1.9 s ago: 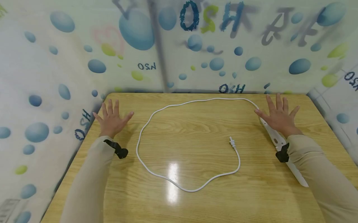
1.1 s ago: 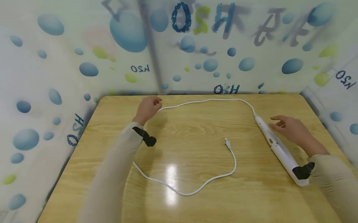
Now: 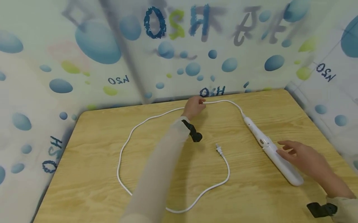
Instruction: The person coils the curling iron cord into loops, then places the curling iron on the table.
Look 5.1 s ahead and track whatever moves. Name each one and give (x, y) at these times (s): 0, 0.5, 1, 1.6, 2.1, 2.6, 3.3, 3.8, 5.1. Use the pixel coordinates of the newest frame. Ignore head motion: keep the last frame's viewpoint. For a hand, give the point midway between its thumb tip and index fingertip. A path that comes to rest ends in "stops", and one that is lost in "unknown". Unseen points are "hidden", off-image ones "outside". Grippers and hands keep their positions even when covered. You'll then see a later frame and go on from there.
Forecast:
white curling iron: (270, 147) (270, 147) (270, 145) (266, 144) (265, 131) (256, 116) (244, 94) (238, 98) (217, 138)
white power cord with plug: (123, 149) (123, 149) (126, 145) (120, 149) (113, 154) (108, 158) (104, 164) (106, 163) (118, 133)
left hand: (202, 102) (203, 102) (206, 103) (202, 101) (194, 102) (186, 103) (193, 117) (197, 128) (188, 109)
right hand: (273, 148) (271, 152) (269, 152) (268, 151) (270, 137) (260, 120) (247, 96) (241, 99) (219, 135)

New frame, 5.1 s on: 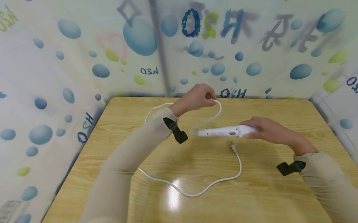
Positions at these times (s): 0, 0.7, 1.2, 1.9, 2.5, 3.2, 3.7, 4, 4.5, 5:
white curling iron: (238, 131) (240, 107) (241, 108) (235, 123) (231, 135) (228, 127) (230, 117) (232, 112) (238, 113) (241, 118)
white power cord with plug: (147, 118) (142, 123) (137, 128) (137, 127) (137, 121) (142, 122) (140, 128) (140, 130) (141, 132) (144, 132)
left hand: (213, 103) (201, 110) (194, 122) (188, 125) (191, 118) (195, 112) (196, 114) (196, 116) (196, 118) (199, 124)
right hand: (239, 131) (244, 109) (244, 108) (238, 122) (231, 134) (229, 126) (233, 117) (236, 113) (241, 113) (241, 117)

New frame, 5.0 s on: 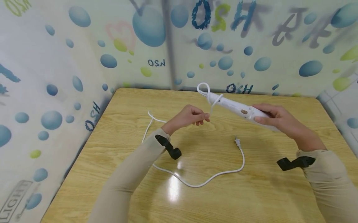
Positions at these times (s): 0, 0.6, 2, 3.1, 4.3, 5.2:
white curling iron: (248, 112) (249, 122) (235, 127) (237, 109) (247, 113) (243, 127)
white power cord with plug: (150, 123) (153, 120) (152, 165) (155, 168) (167, 156) (171, 149)
left hand: (206, 118) (203, 117) (210, 106) (201, 114) (197, 108) (193, 107)
right hand: (249, 111) (248, 120) (236, 127) (241, 110) (250, 112) (244, 127)

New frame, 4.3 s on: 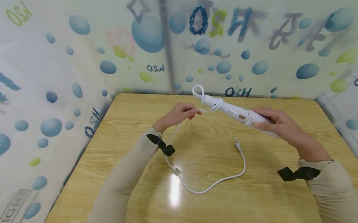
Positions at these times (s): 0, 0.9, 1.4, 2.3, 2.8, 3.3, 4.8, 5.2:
white curling iron: (246, 116) (242, 131) (235, 141) (230, 140) (232, 137) (224, 138) (227, 112) (227, 116)
white power cord with plug: (167, 160) (171, 154) (174, 152) (176, 147) (174, 143) (179, 142) (171, 155) (172, 155)
left hand: (196, 112) (192, 111) (192, 111) (190, 106) (186, 107) (199, 114) (189, 123) (191, 126)
right hand: (248, 115) (243, 130) (235, 141) (231, 139) (233, 137) (224, 137) (229, 112) (227, 116)

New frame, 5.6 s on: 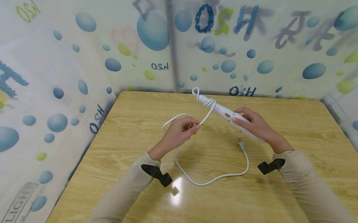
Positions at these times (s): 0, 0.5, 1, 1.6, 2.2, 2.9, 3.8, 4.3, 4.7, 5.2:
white curling iron: (232, 116) (236, 113) (241, 105) (246, 102) (248, 108) (242, 129) (223, 146) (231, 134) (235, 128) (225, 129)
white power cord with plug: (176, 155) (179, 148) (180, 144) (190, 143) (190, 133) (190, 137) (190, 117) (188, 118) (184, 128) (186, 131)
left hand: (197, 126) (187, 124) (180, 126) (188, 134) (188, 119) (185, 111) (203, 101) (204, 97) (204, 106) (214, 99)
right hand: (230, 115) (235, 112) (242, 105) (244, 101) (245, 107) (238, 128) (220, 146) (228, 135) (232, 129) (223, 130)

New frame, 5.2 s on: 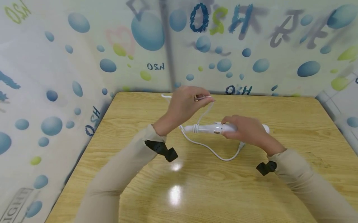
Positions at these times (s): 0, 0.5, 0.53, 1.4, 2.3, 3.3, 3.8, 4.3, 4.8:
white curling iron: (222, 128) (222, 127) (222, 126) (245, 97) (240, 108) (242, 114) (238, 137) (232, 148) (234, 135)
white power cord with plug: (182, 131) (180, 126) (181, 127) (162, 127) (175, 129) (179, 123) (183, 115) (182, 114) (184, 118)
left hand: (209, 99) (207, 93) (208, 95) (199, 126) (190, 105) (189, 109) (189, 108) (194, 102) (201, 102)
right hand: (220, 130) (220, 128) (221, 127) (245, 97) (239, 106) (238, 110) (233, 136) (229, 148) (232, 136)

